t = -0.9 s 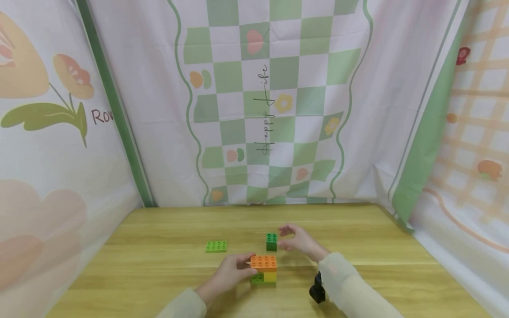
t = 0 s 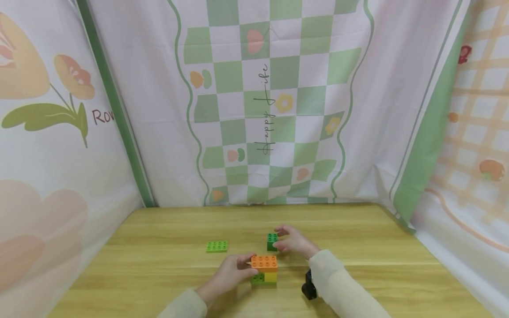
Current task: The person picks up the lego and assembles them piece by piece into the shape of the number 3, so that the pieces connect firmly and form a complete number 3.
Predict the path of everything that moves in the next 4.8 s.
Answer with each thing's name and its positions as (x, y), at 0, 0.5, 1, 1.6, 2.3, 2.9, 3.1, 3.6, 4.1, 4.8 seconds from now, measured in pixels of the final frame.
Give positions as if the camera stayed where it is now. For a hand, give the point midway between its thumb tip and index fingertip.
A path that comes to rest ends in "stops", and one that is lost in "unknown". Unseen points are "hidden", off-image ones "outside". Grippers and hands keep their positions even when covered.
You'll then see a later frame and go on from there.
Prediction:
dark green square brick: (272, 242) (272, 242) (275, 243) (276, 239) (273, 236) (271, 240) (272, 242) (272, 249) (271, 253) (271, 255)
right hand: (285, 238) (284, 240) (287, 239) (287, 236) (285, 234) (284, 237) (284, 238) (284, 245) (283, 249) (283, 252)

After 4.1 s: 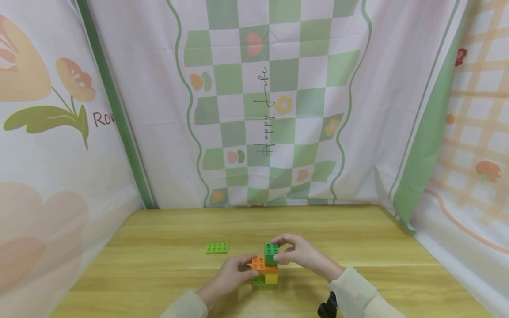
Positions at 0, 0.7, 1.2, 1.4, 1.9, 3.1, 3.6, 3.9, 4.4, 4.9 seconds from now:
left hand: (269, 264) (269, 264) (269, 265) (269, 265) (269, 264) (269, 265) (269, 265) (266, 259) (247, 241) (234, 233)

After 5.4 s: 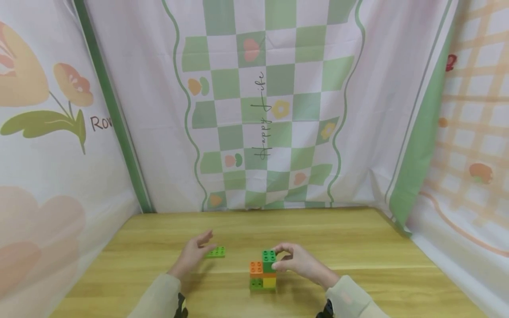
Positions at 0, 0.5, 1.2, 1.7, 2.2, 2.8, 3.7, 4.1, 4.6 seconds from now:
lime green flat plate: (216, 253) (216, 253) (216, 252) (219, 250) (224, 246) (227, 244) (243, 238) (251, 240) (258, 245)
left hand: (225, 237) (221, 242) (221, 250) (224, 249) (229, 246) (231, 244) (247, 239) (255, 240) (262, 245)

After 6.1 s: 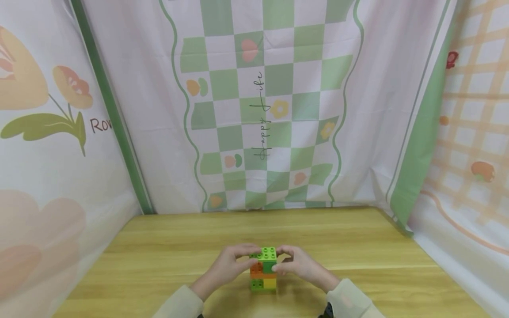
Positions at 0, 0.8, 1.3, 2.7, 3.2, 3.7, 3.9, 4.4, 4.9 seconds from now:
left hand: (271, 256) (272, 257) (272, 258) (272, 258) (271, 257) (263, 257) (263, 260) (264, 269) (265, 270)

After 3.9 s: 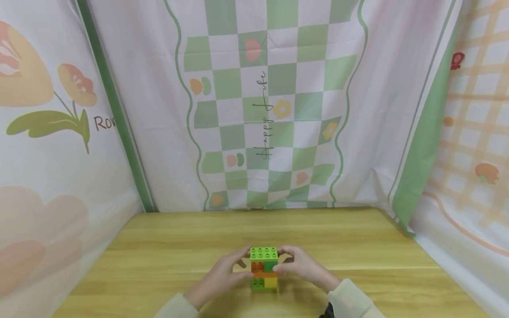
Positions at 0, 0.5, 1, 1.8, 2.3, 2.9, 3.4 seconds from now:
dark green square brick: (270, 266) (269, 266) (270, 265) (266, 252) stops
lime green flat plate: (264, 254) (264, 254) (264, 253) (261, 240) (259, 237) (259, 241) (259, 244)
right hand: (282, 261) (282, 261) (282, 261) (279, 248) (282, 245) (280, 251) (279, 254)

